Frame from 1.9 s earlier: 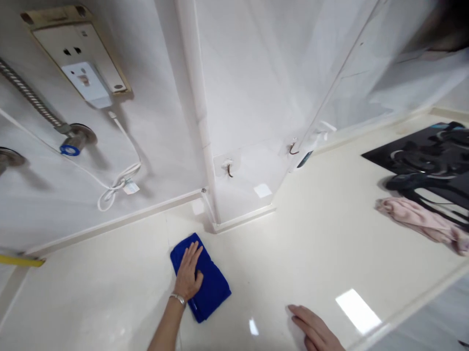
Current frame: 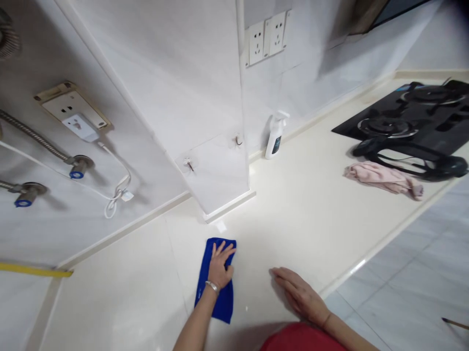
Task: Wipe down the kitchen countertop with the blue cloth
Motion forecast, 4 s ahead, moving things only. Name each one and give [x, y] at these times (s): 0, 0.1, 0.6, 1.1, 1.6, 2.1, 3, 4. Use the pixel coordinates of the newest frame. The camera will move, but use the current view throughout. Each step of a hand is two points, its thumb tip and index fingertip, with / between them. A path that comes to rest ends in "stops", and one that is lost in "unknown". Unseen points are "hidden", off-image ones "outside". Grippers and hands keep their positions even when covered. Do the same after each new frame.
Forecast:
blue cloth: [217, 279] [229, 284] [242, 280] [240, 274] [241, 276] [238, 274] [238, 271] [271, 268]
left hand: [227, 269]/[236, 251] [243, 273]/[250, 253] [255, 286]/[256, 282] [239, 269]/[236, 269] [240, 271]/[238, 270] [240, 271]/[237, 269] [242, 269]/[237, 266] [281, 277]/[288, 261]
right hand: [289, 287]/[273, 278] [288, 287]/[273, 278] [288, 287]/[272, 276] [283, 285]/[268, 273] [270, 276]/[254, 262] [268, 276]/[258, 266] [415, 339]/[409, 343] outside

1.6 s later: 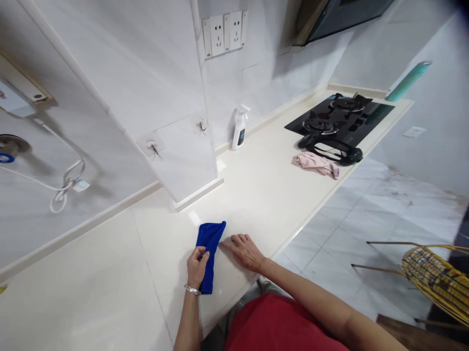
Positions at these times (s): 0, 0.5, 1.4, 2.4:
blue cloth: [209, 255] [206, 254] [207, 252] [234, 244]
left hand: [208, 251]/[206, 251] [208, 251]/[206, 251] [209, 249]/[206, 249] [243, 251]/[248, 235]
right hand: [235, 252]/[221, 242] [233, 253]/[225, 245] [332, 278]/[328, 282] [340, 303]/[332, 295]

